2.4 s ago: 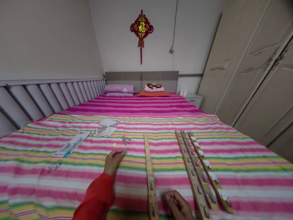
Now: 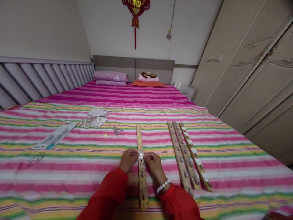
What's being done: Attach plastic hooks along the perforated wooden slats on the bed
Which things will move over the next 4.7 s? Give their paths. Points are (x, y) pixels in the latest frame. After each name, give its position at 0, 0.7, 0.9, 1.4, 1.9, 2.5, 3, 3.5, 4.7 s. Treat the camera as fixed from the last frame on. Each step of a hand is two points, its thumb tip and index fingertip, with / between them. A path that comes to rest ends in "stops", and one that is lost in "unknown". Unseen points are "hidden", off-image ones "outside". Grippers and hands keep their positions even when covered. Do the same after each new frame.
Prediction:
clear plastic adhesive hook: (116, 132) (116, 132) (116, 132) (116, 132) (116, 132) (116, 132) (116, 132) (115, 136) (140, 146)
left hand: (142, 154)/(138, 154) (141, 155)/(136, 153) (142, 154)/(137, 154) (144, 153)/(137, 155) (143, 154)/(137, 154) (134, 142)/(129, 147) (120, 132)/(114, 134) (117, 138)/(116, 140) (140, 146)/(137, 147)
right hand: (144, 156)/(144, 158) (144, 157)/(145, 158) (144, 157)/(146, 157) (140, 159)/(145, 156) (141, 160)/(146, 156) (147, 154)/(149, 159) (147, 153)/(149, 159) (147, 154)/(149, 159) (142, 146)/(143, 147)

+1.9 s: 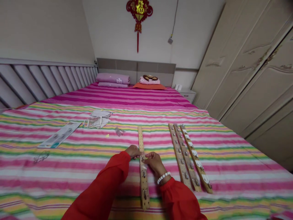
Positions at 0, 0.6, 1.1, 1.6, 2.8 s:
clear plastic adhesive hook: (118, 133) (118, 133) (118, 133) (118, 136) (141, 146)
left hand: (145, 154)/(139, 155) (135, 143)/(130, 147) (122, 132)/(117, 135) (119, 138)/(119, 140) (141, 147)/(139, 148)
right hand: (143, 160)/(147, 156) (149, 155)/(150, 160) (148, 153)/(150, 160) (149, 154)/(150, 160) (144, 146)/(145, 148)

